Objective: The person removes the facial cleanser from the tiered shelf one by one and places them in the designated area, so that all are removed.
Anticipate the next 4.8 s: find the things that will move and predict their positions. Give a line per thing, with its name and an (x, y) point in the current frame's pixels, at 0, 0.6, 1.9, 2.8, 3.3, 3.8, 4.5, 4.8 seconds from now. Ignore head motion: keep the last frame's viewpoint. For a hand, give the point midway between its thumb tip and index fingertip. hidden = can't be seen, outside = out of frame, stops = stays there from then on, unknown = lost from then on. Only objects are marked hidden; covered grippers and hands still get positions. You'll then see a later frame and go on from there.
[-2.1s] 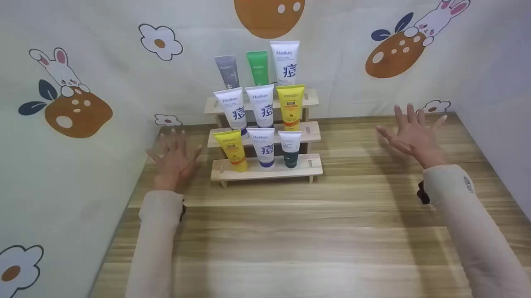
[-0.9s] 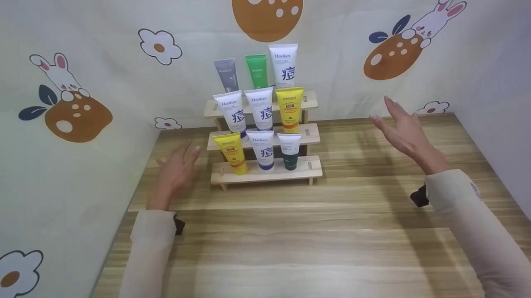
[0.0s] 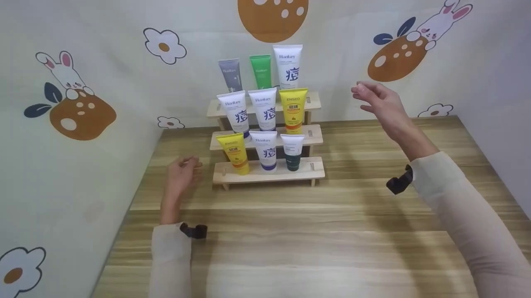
white tube with blue band: (289, 74) (289, 74) (288, 74) (325, 70) (344, 82) (357, 98) (353, 126) (348, 138)
left hand: (192, 159) (204, 172) (213, 178) stops
right hand: (353, 88) (324, 69) (289, 61) (327, 51) (346, 63) (360, 81) (355, 110) (349, 121)

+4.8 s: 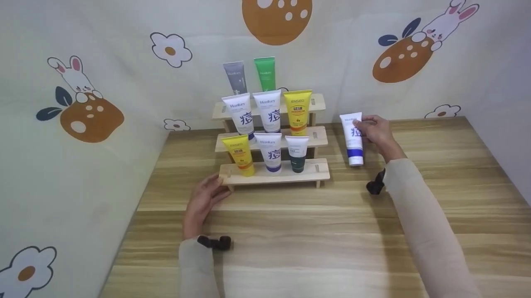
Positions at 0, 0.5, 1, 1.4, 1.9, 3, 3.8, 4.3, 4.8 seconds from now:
right hand: (354, 122) (351, 128) (351, 133) (346, 132) (342, 135) (344, 137) (325, 84) (304, 69) (280, 61)

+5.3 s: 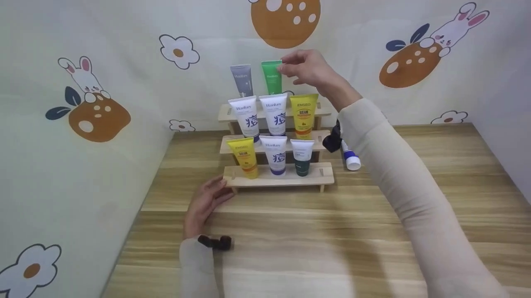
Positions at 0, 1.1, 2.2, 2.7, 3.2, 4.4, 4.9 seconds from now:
green tube: (273, 81) (301, 71) (379, 86) (380, 107) (377, 127) (369, 144) (371, 147)
right hand: (277, 67) (301, 58) (380, 68) (381, 89) (376, 110) (369, 131) (370, 137)

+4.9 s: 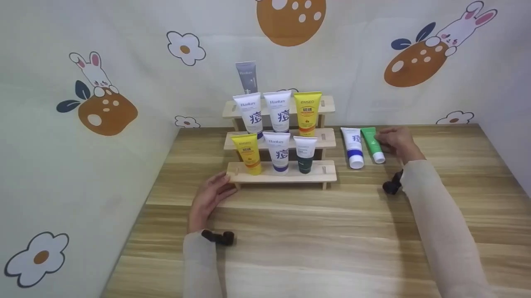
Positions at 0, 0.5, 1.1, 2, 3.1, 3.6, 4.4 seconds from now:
right hand: (373, 137) (377, 122) (351, 75) (284, 55) (250, 67) (247, 72) (254, 65)

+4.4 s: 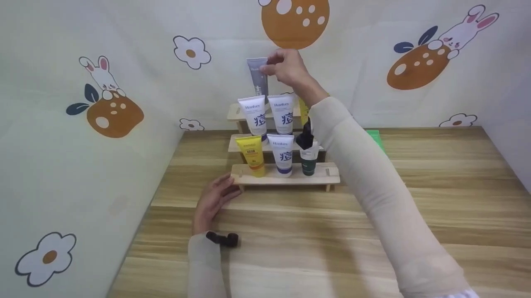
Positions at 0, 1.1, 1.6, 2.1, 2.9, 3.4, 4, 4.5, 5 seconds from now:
gray tube: (260, 79) (336, 69) (381, 77) (404, 95) (406, 132) (402, 142) (399, 144) (399, 146) (400, 148)
right hand: (259, 69) (339, 50) (384, 58) (406, 75) (402, 113) (397, 124) (394, 129) (392, 138) (393, 132)

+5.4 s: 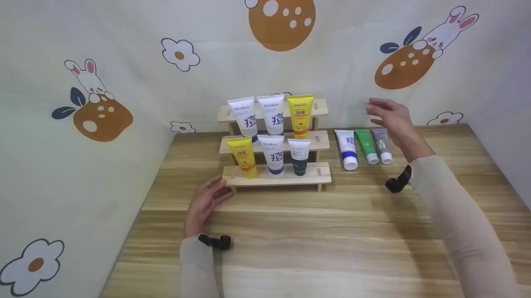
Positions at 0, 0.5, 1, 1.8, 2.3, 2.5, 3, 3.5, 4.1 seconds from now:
yellow tube: (300, 117) (300, 117) (300, 117) (301, 116) (305, 115) (313, 114) (342, 111) (375, 112) (401, 118)
right hand: (365, 105) (335, 101) (312, 107) (301, 113) (304, 111) (312, 107) (342, 103) (375, 106) (404, 111)

